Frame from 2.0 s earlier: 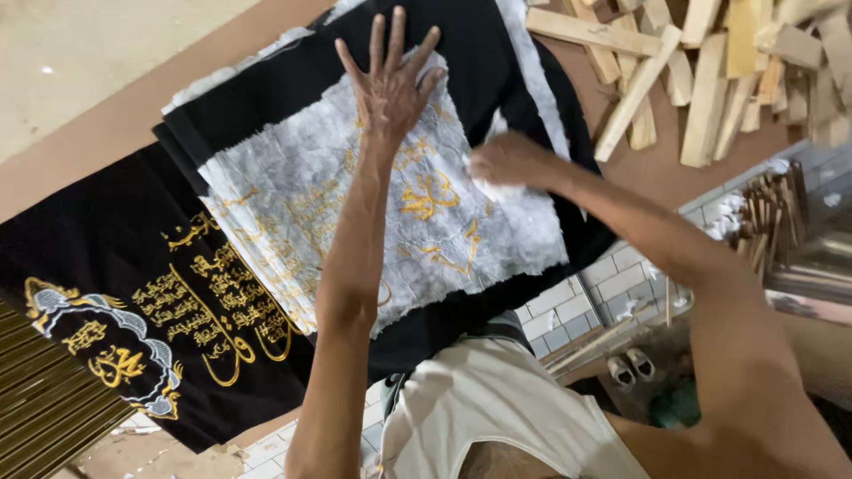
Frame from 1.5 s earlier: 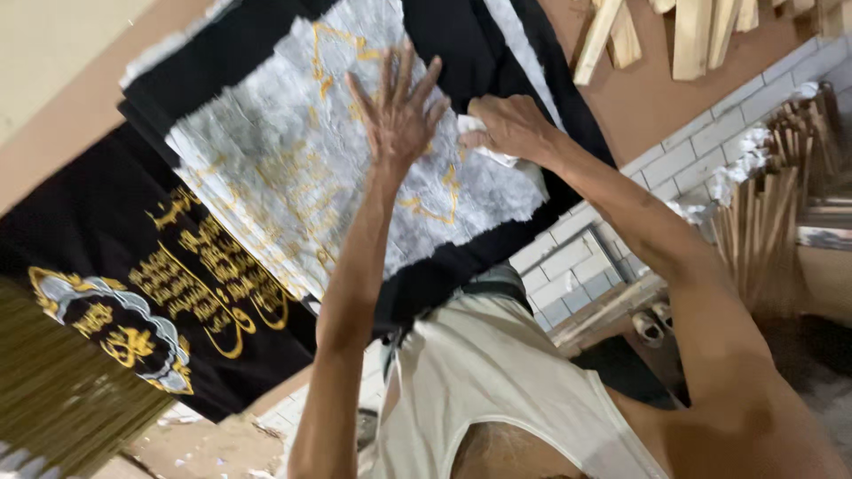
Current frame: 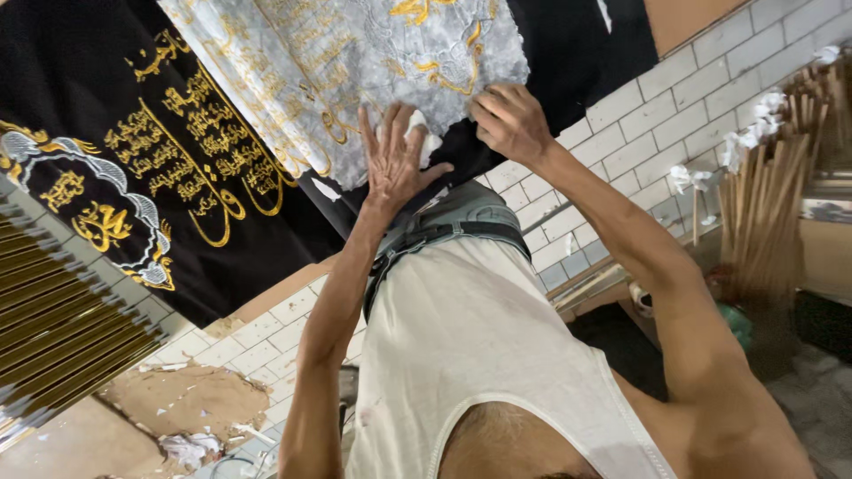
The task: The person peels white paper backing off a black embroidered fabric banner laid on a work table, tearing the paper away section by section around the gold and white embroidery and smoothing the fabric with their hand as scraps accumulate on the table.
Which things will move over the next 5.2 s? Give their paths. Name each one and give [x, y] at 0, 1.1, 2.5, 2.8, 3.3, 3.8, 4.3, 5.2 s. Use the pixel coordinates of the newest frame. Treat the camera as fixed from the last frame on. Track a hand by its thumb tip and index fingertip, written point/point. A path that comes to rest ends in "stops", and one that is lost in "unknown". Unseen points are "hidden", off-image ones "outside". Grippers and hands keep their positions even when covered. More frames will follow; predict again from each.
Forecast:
crumpled wad of white paper: [423, 137] [421, 140] [339, 184] [344, 182] [327, 185] [332, 173] [337, 170] [334, 145]
left hand: [444, 168]/[419, 133] [442, 172]/[420, 139] [364, 188]/[336, 181] [376, 193]/[340, 175] [342, 187]/[325, 182] [352, 177]/[325, 162] [366, 177]/[323, 159] [350, 159]/[323, 139]
right hand: [481, 118]/[471, 104] [524, 66]/[517, 67] [439, 135]/[439, 120] [425, 142]/[427, 143] [452, 108]/[456, 104] [364, 169]/[372, 150] [369, 156]/[381, 155] [368, 154]/[377, 114]

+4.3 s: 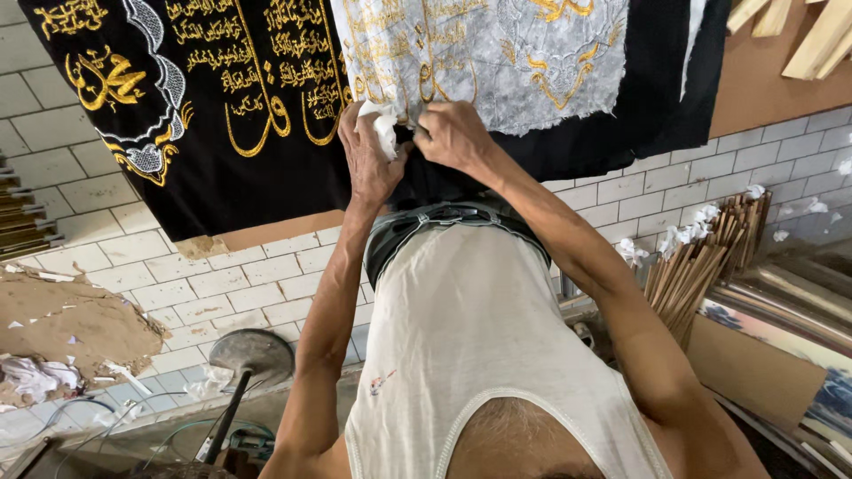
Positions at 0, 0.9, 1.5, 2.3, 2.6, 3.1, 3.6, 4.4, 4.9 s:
crumpled wad of white paper: [383, 128] [396, 102] [392, 94] [448, 106] [450, 102] [454, 94] [453, 91] [456, 119] [539, 123]
torn white paper scrap: hidden hidden hidden hidden [479, 64] [492, 67] [581, 99] [678, 80] [619, 51]
left hand: [407, 146]/[377, 111] [404, 123]/[390, 91] [396, 103]/[395, 78] [451, 126]/[447, 95] [450, 127]/[447, 98] [460, 107]/[450, 79] [463, 106]/[458, 78] [472, 130]/[458, 104] [529, 130]/[554, 109]
right hand: [420, 126]/[431, 130] [422, 124]/[446, 90] [427, 114]/[435, 107] [478, 106]/[487, 79] [498, 55]/[494, 38] [503, 79]/[508, 48] [606, 87]/[619, 71] [670, 82]/[681, 74] [575, 77]/[579, 65]

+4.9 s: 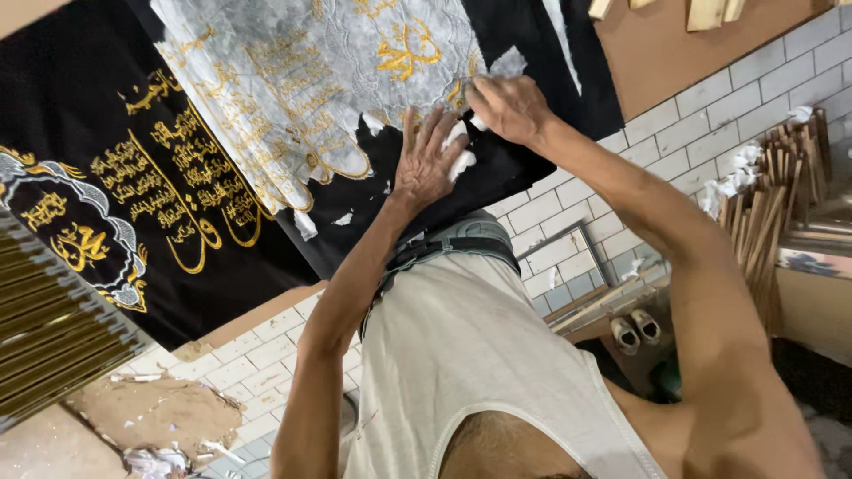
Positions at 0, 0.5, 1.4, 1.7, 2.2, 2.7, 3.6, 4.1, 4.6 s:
crumpled wad of white paper: [459, 153] [460, 158] outside outside outside outside [453, 11] [262, 78] [288, 61]
torn white paper scrap: [506, 67] outside outside outside outside outside hidden hidden hidden
right hand: [476, 103]/[473, 92] outside outside outside outside outside outside [317, 48]/[298, 22] [223, 21]/outside

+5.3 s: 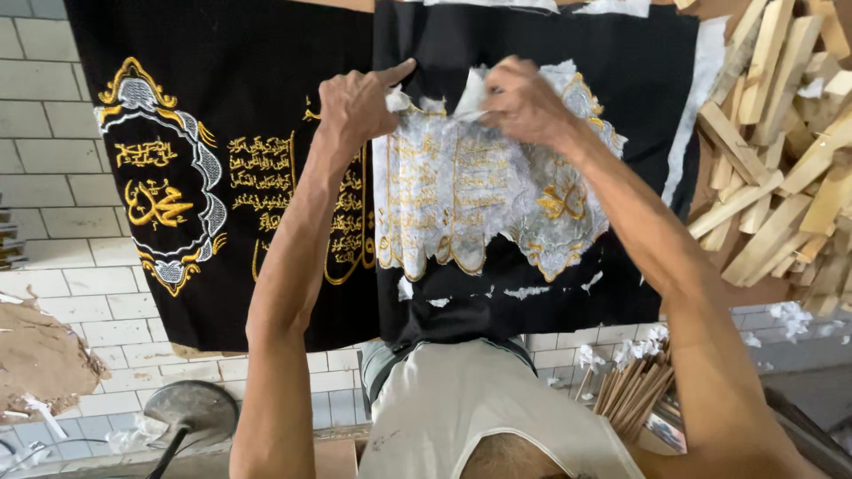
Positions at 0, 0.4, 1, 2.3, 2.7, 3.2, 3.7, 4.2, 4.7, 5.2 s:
crumpled wad of white paper: [397, 101] [454, 100] [444, 108] [491, 178] [515, 73] [511, 75] [575, 295] hidden hidden hidden
torn white paper strip: [473, 96] [480, 122] [581, 101] hidden hidden hidden hidden hidden hidden hidden
left hand: [396, 117]/[410, 60] [438, 103]/[452, 50] [444, 123]/[445, 58] [513, 174]/[504, 157] [523, 88]/[544, 33] [523, 102]/[541, 38] [578, 307]/[578, 276] [536, 362]/[556, 339] [513, 290]/[527, 268] [489, 265]/[466, 202]
right hand: [474, 121]/[482, 113] [484, 108]/[470, 93] [604, 107]/[605, 100] [513, 179]/[501, 171] [549, 67]/[548, 44] [577, 88]/[578, 89] [585, 272]/[574, 264] [572, 370]/[566, 369] [659, 339]/[661, 325] [556, 190]/[551, 190]

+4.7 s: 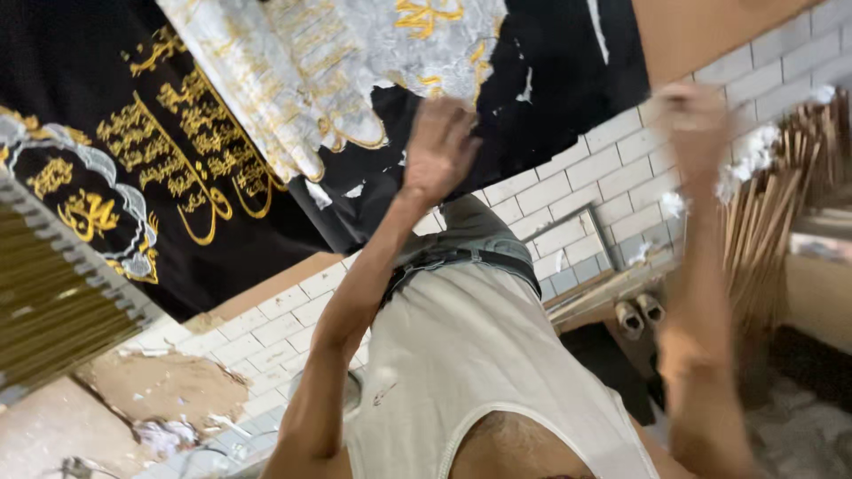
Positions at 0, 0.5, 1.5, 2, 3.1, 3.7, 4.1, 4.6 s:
left hand: [471, 143]/[465, 108] [425, 127]/[354, 67] [458, 186]/[454, 150] [485, 121]/[477, 97] unknown
right hand: [669, 108]/[667, 90] outside [563, 106]/[576, 93] [540, 113]/[559, 92] [381, 192]/[359, 158] [347, 157]/[333, 151] [402, 73]/[399, 61] [316, 165]/[324, 160]

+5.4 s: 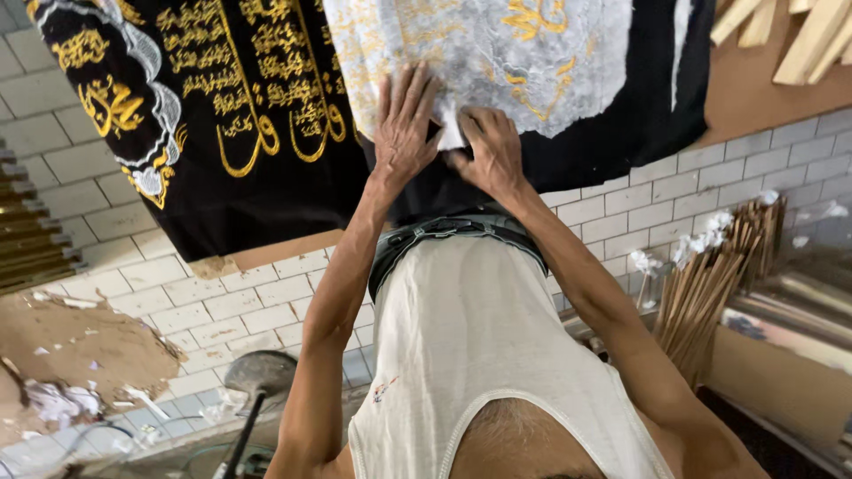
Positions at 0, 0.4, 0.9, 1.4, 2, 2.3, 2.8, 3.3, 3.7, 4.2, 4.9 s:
white paper backing sheet: [479, 64] [471, 56] [472, 47] [472, 36] [466, 33] [472, 28] [470, 15] outside outside outside outside
left hand: [446, 125]/[432, 75] [458, 146]/[426, 74] [450, 114]/[431, 67] [458, 111]/[440, 79] [458, 115]/[450, 96] [460, 108]/[458, 95] [468, 111]/[434, 60] [463, 104]/[422, 30] [462, 97]/[420, 28] [458, 61]/outside [468, 65]/[457, 13]
right hand: [456, 152]/[462, 120] [519, 79]/[520, 65] [461, 93]/[450, 77] [490, 63]/[483, 44] [469, 52]/[476, 57] [459, 97]/[460, 82] [472, 32]/[484, 36] [446, 40]/[442, 21] outside/[457, 6] [463, 15]/[472, 15] [500, 95]/[503, 82]

